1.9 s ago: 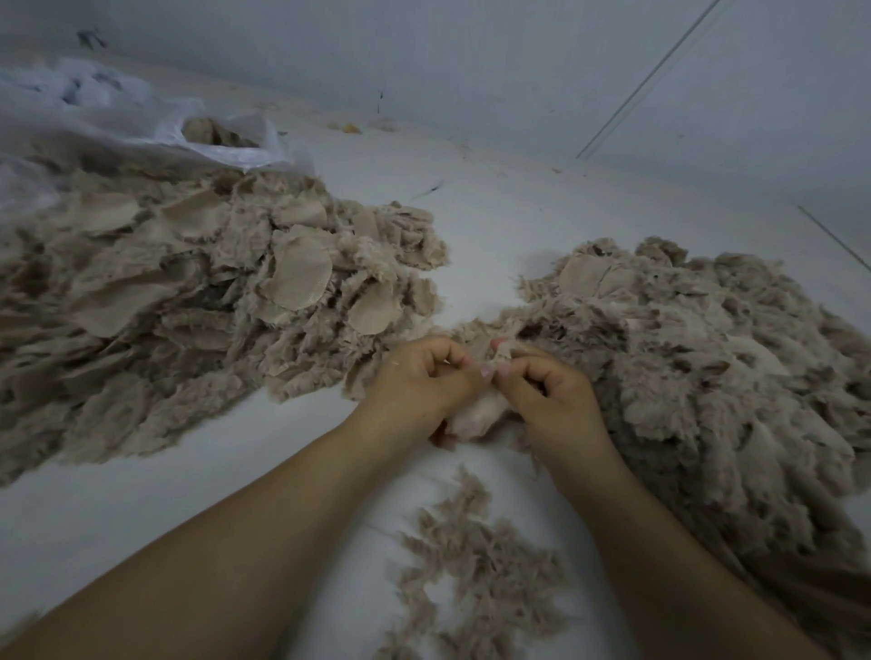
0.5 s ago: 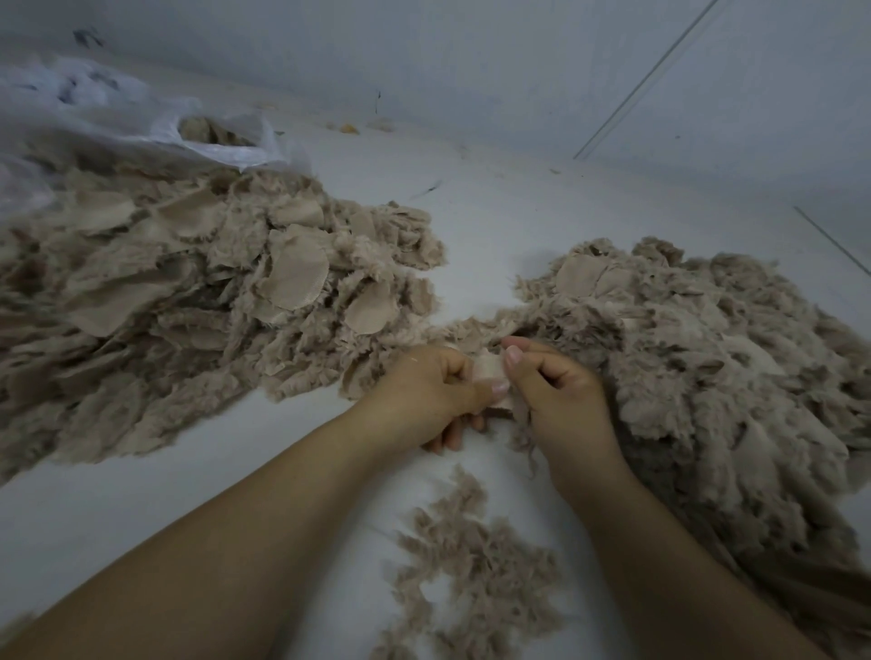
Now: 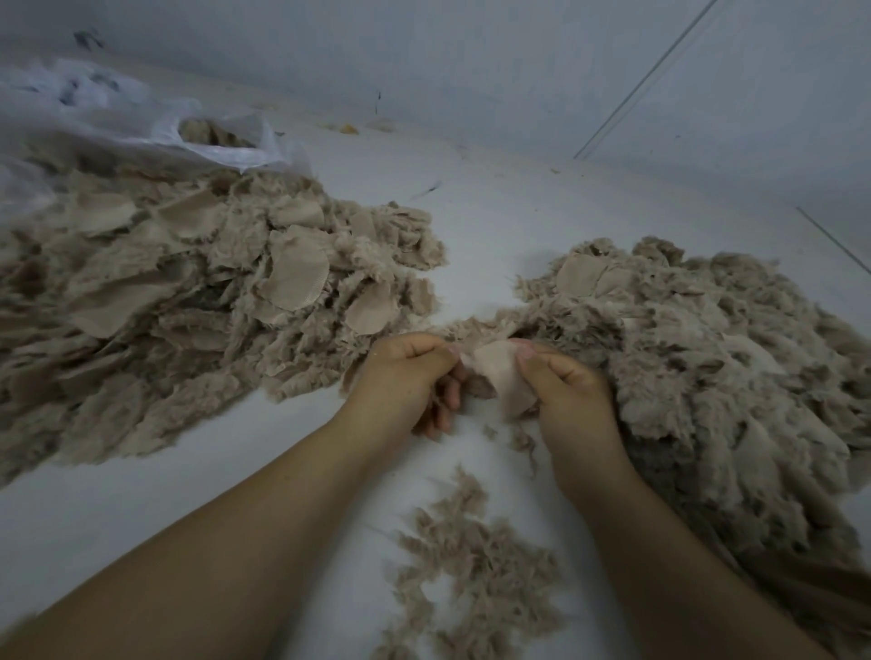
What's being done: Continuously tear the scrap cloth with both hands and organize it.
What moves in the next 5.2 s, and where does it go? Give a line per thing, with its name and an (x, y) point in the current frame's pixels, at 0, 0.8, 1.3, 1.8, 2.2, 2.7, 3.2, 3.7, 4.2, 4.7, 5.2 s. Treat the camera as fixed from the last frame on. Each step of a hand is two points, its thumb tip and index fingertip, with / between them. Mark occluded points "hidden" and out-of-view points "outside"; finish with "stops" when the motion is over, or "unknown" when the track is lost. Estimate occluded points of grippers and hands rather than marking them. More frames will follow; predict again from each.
beige cloth piece: (501, 373) (518, 361) (517, 365) (516, 367) (498, 372) (391, 317) (400, 337) stops
beige cloth piece: hidden hidden hidden hidden hidden hidden hidden (496, 386) (487, 379) (509, 365) (500, 367)
left hand: (452, 348)/(461, 376) (454, 395)/(492, 398) (521, 441)/(540, 444) (526, 437)/(471, 460) (488, 365)/(488, 384) (453, 354)/(457, 353) (496, 399)/(521, 384) (486, 365)/(484, 377) (466, 360)/(464, 380) (495, 405)/(487, 404) (494, 369)/(456, 376)
right hand: (516, 351)/(495, 372) (538, 341)/(508, 349) (534, 344)/(514, 340) (530, 346)/(514, 335) (512, 351)/(491, 352) (506, 363)/(494, 349) (515, 385)/(495, 342) (508, 387)/(493, 356) (498, 379)/(493, 390) (510, 357)/(493, 371) (491, 374)/(500, 408)

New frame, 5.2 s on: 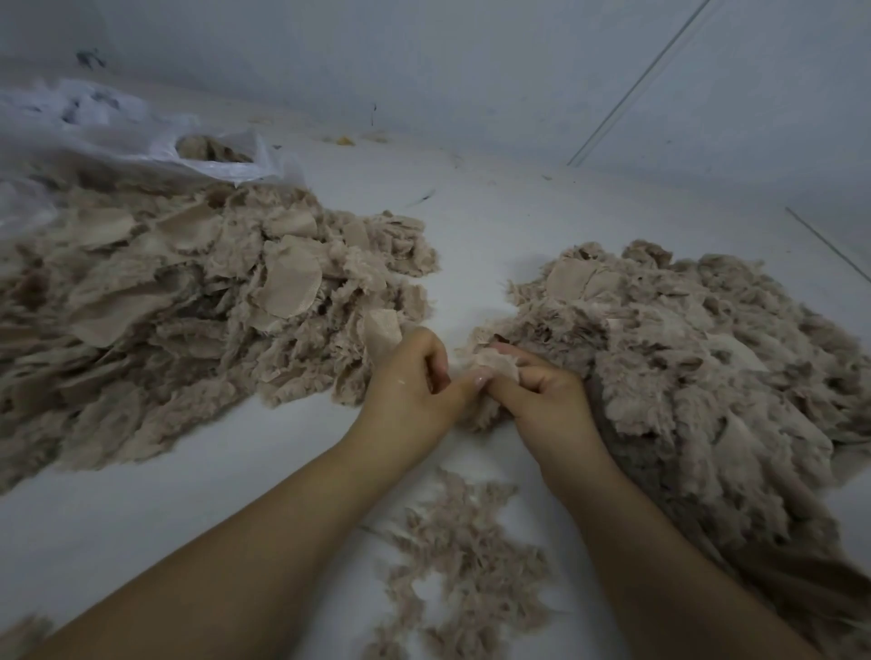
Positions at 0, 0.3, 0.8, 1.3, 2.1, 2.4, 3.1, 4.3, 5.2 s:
beige cloth piece: (490, 370) (476, 392) (484, 382) (403, 329) (366, 310) stops
beige cloth piece: hidden hidden hidden hidden (489, 373) (481, 380) (478, 379) (473, 348) (487, 401)
left hand: (482, 371)/(446, 379) (464, 346)/(455, 378) (490, 431)/(464, 451) (400, 314)/(413, 363) (489, 394)/(469, 377) (470, 384)/(466, 397) (469, 373)/(471, 388) (445, 343)/(445, 353) (493, 364)/(490, 365)
right hand: (482, 377)/(491, 410) (478, 378)/(491, 411) (488, 365)/(484, 402) (485, 367)/(477, 398) (529, 384)/(511, 338) (500, 384)/(480, 364) (494, 384)/(471, 371) (484, 393)/(480, 407) (501, 350)/(466, 358)

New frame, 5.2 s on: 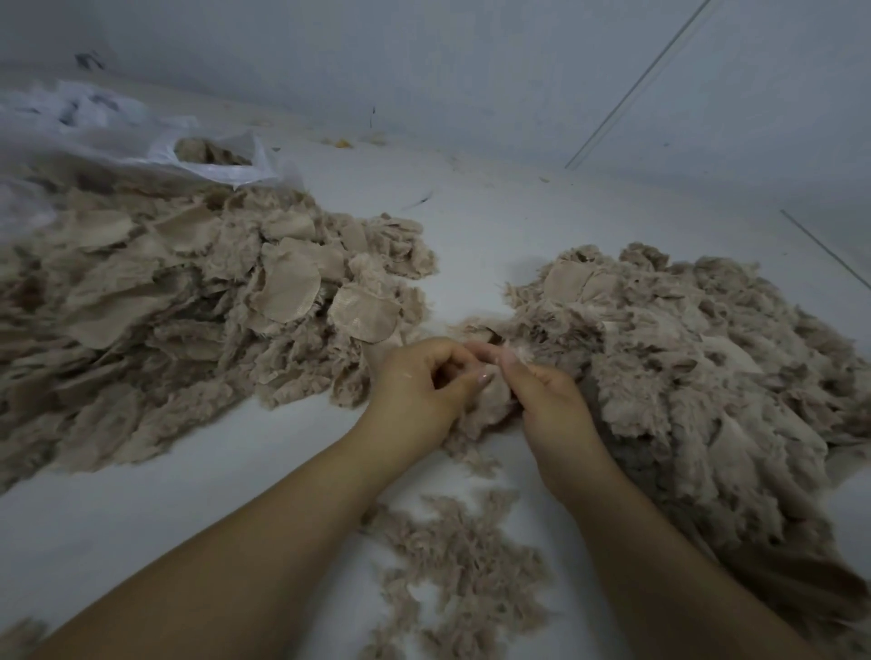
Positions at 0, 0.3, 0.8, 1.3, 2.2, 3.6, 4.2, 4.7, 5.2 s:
beige cloth piece: (485, 403) (473, 395) (475, 379) (467, 381) (488, 372) (487, 366) (489, 375) stops
left hand: (490, 366)/(487, 366) (482, 345)/(481, 357) (438, 345)/(432, 373) (434, 329)/(442, 370) (453, 396)/(442, 399) (484, 380)/(456, 380) (470, 382)/(454, 411) (487, 386)/(465, 409) (489, 389)/(462, 409)
right hand: (498, 351)/(463, 360) (482, 363)/(471, 395) (488, 365)/(470, 390) (486, 362)/(463, 379) (503, 351)/(502, 394) (480, 356)/(488, 401) (517, 348)/(483, 350) (499, 357)/(473, 365) (505, 353)/(481, 343)

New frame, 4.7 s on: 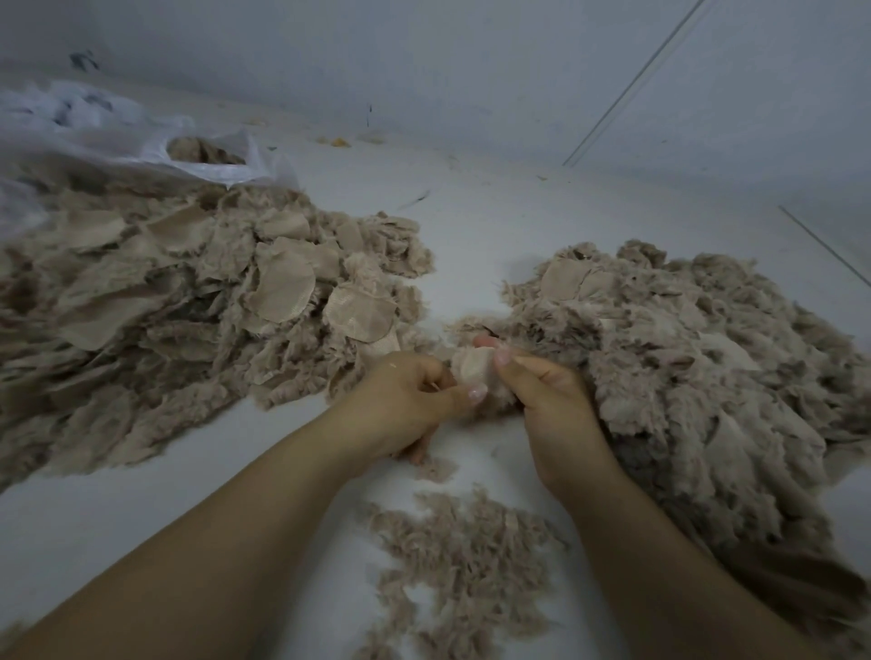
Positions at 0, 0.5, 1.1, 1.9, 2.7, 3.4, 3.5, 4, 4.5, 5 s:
beige cloth piece: (476, 373) (480, 377) (237, 286) (201, 323) stops
beige cloth piece: hidden hidden hidden hidden (515, 402) (502, 388) (496, 391) (472, 400) (496, 370) (496, 378)
left hand: (483, 385)/(461, 409) (485, 388)/(458, 409) (375, 299)/(382, 317) (535, 438)/(541, 434) (501, 376)/(511, 365) (481, 370)/(484, 374) (478, 368)/(483, 375) (466, 355)/(469, 362) (489, 376)/(473, 406) (471, 432)/(463, 434)
right hand: (495, 355)/(470, 364) (502, 351)/(478, 342) (508, 347)/(489, 378) (535, 358)/(536, 340) (529, 358)/(525, 331) (525, 358)/(510, 348) (524, 361)/(511, 350) (480, 361)/(463, 381) (512, 347)/(490, 363) (513, 346)/(487, 369)

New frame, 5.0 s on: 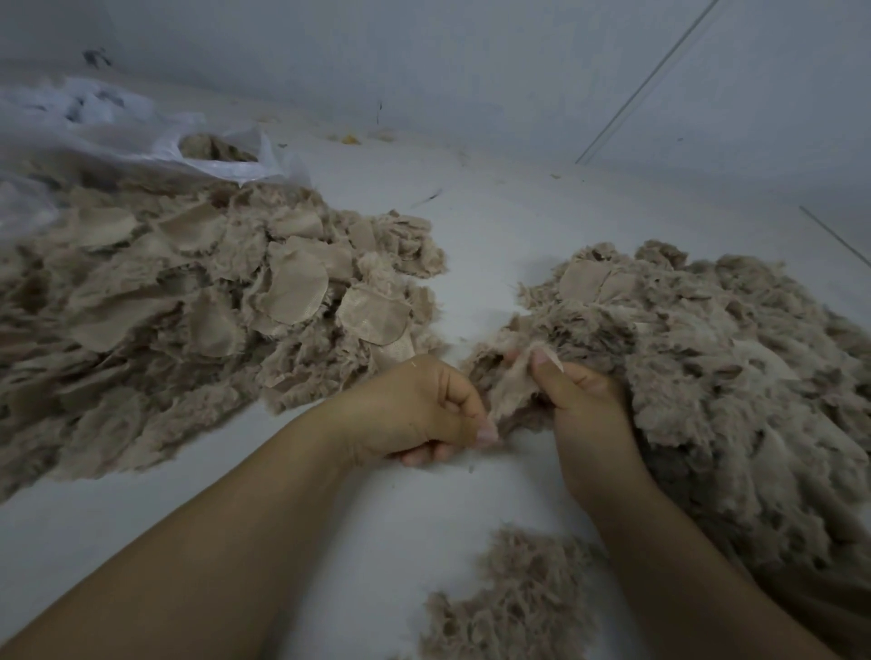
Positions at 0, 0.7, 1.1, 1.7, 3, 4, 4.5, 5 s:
beige cloth piece: (517, 385) (494, 385) (483, 373) (375, 286) (365, 316) stops
beige cloth piece: hidden hidden hidden hidden (481, 377) (479, 391) (492, 377) (500, 373)
left hand: (489, 440)/(481, 443) (478, 365)/(471, 386) (470, 344)/(475, 377) (381, 353)/(388, 356) (475, 358)/(485, 357) (476, 378)/(493, 375) (498, 380)/(497, 390) (478, 375)/(462, 396)
right hand: (532, 350)/(505, 374) (511, 359)/(491, 389) (494, 378)/(495, 401) (541, 349)/(528, 360) (519, 355)/(497, 362) (486, 381)/(482, 390) (513, 358)/(497, 386) (509, 361)/(514, 397)

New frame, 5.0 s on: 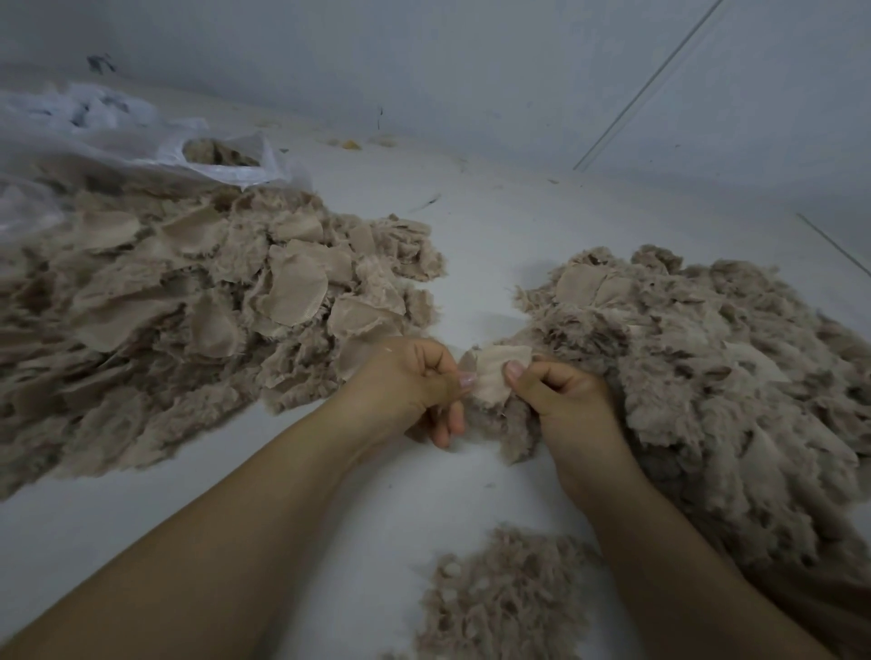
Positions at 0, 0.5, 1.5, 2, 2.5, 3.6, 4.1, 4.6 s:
beige cloth piece: (495, 374) (496, 376) (277, 329) stops
beige cloth piece: hidden hidden (502, 394) (497, 384) (492, 372) (469, 369) (469, 363) (486, 378)
left hand: (474, 377)/(458, 397) (490, 369)/(466, 378) (473, 385)/(499, 357) (490, 372)/(498, 363) (485, 357)/(489, 345) (463, 345)/(468, 364) (455, 340)/(465, 351) (447, 333)/(460, 361)
right hand: (505, 363)/(509, 398) (503, 369)/(507, 399) (518, 360)/(502, 354) (506, 388)/(502, 360) (509, 366)/(512, 344) (524, 370)/(511, 351) (523, 361)/(505, 386) (514, 360)/(494, 373)

